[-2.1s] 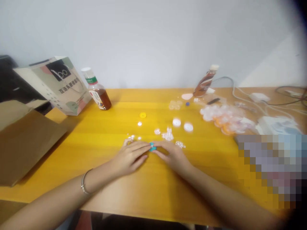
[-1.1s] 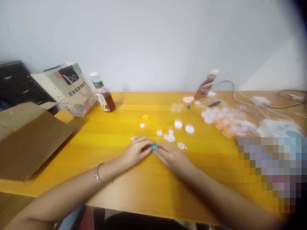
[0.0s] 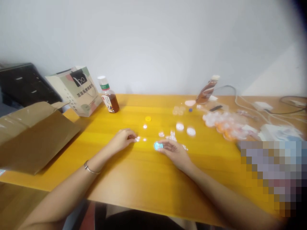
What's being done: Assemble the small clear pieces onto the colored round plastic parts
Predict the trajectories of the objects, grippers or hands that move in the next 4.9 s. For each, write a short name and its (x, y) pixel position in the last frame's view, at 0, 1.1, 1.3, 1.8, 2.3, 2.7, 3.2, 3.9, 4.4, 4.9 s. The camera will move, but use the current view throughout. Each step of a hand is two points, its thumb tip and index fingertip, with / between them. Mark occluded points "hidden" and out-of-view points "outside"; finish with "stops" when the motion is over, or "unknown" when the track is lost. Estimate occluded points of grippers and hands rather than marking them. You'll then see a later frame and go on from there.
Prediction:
tiny whitish gear: (135, 139) (155, 151) (155, 152) (157, 150) (157, 148) (157, 146) (158, 146) hidden hidden (157, 145)
tiny whitish gear: (138, 139) (138, 139) (138, 139) (138, 139) (138, 139) (138, 139) (139, 139) (155, 146) (156, 146) (156, 149)
left hand: (137, 139)/(137, 138) (151, 149)/(155, 149) (151, 152)/(156, 150) (150, 153)/(158, 148) (150, 153)/(158, 148) (140, 138)/(143, 135) (140, 140)/(139, 140) (151, 153)/(156, 150) (151, 153)/(157, 151) (152, 145)/(153, 143)
right hand: (159, 149)/(158, 144) (157, 155)/(155, 146) (158, 155)/(155, 146) (159, 153)/(160, 144) (158, 153)/(158, 149) (160, 150)/(158, 145) (159, 151)/(156, 142) stops

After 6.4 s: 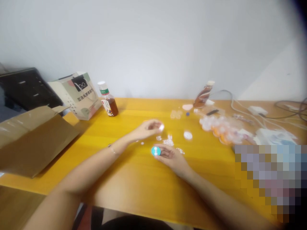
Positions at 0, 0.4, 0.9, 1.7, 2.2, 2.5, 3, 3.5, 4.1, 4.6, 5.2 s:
white round plastic cap: (161, 128) (149, 141) (151, 144) (155, 151) (155, 150) (156, 150) (150, 154) (151, 158) stops
small clear spoked wheel: (180, 151) (180, 151) (180, 151) (180, 151) (180, 151) (180, 151) (180, 151) (180, 151) (167, 146) (159, 144) (156, 146)
clear plastic gear piece: (168, 142) (168, 142) (168, 142) (168, 142) (168, 142) (168, 142) (168, 142) (168, 142) (160, 141) (156, 146) (155, 145)
left hand: (161, 131)/(163, 124) (147, 144)/(152, 137) (150, 149)/(153, 141) (153, 153)/(161, 147) (154, 153)/(159, 147) (155, 153)/(160, 146) (154, 160)/(156, 154) (155, 168)/(157, 154) (149, 146)/(154, 141) (155, 149)/(156, 148) (154, 143)/(155, 144)
right hand: (156, 157)/(155, 146) (159, 152)/(157, 141) (158, 153)/(155, 142) (155, 155)/(154, 148) (155, 156)/(154, 147) (156, 155)/(155, 147) (155, 159)/(158, 149) (178, 140)/(183, 140) (164, 146)/(163, 142) (159, 146)/(159, 146) (158, 146)/(155, 144)

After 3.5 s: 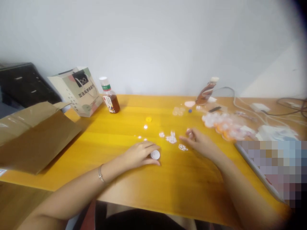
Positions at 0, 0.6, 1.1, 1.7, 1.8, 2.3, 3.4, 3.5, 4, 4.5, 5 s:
small clear spoked wheel: (183, 148) (171, 143) (163, 141) (160, 142) (160, 142) (159, 143) (163, 144) (164, 142) (163, 141) stops
clear plastic gear piece: (171, 139) (164, 138) (161, 142) (160, 142) (159, 142) (159, 142) (163, 144) (164, 142) (163, 140) stops
small clear plastic ring: (162, 135) (162, 135) (162, 135) (162, 135) (162, 135) (162, 135) (162, 135) (157, 132) (154, 137) (153, 136) (156, 140)
left hand: (159, 164)/(161, 150) (153, 143)/(157, 138) (159, 145)/(159, 145) (158, 140)/(158, 141) (157, 139)/(158, 140) (157, 139)/(157, 141) (158, 138)/(160, 137) (155, 135)/(157, 132) (153, 137)/(154, 136) (155, 136)/(155, 135) (157, 142)/(159, 138)
right hand: (181, 136)/(187, 136) (167, 143)/(166, 139) (163, 142)/(163, 142) (162, 142)/(159, 141) (162, 143)/(159, 142) (161, 144)/(158, 142) (164, 143)/(164, 141) (166, 141)/(165, 137) stops

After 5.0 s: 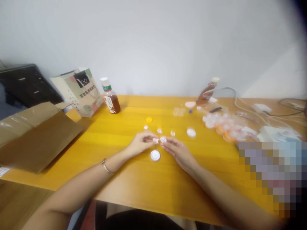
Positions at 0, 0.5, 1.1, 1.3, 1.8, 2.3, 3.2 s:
small clear spoked wheel: (163, 140) (159, 143) (160, 144) (160, 141) (159, 142) (155, 146) (156, 152)
clear plastic gear piece: (163, 139) (159, 143) (160, 144) (160, 140) (159, 141) (155, 145) (156, 152)
small clear plastic ring: (156, 140) (158, 143) (159, 144) (160, 140) (159, 141) (155, 145) (156, 152)
left hand: (157, 142)/(159, 139) (156, 142)/(161, 139) (158, 144)/(164, 143) (160, 143)/(161, 135) (159, 141)/(160, 138) (156, 145)/(157, 143) (157, 153)/(157, 154)
right hand: (165, 143)/(164, 138) (162, 146)/(161, 142) (164, 145)/(163, 143) (164, 143)/(164, 142) (162, 144)/(161, 144) (156, 159)/(159, 148) (156, 157)/(156, 153)

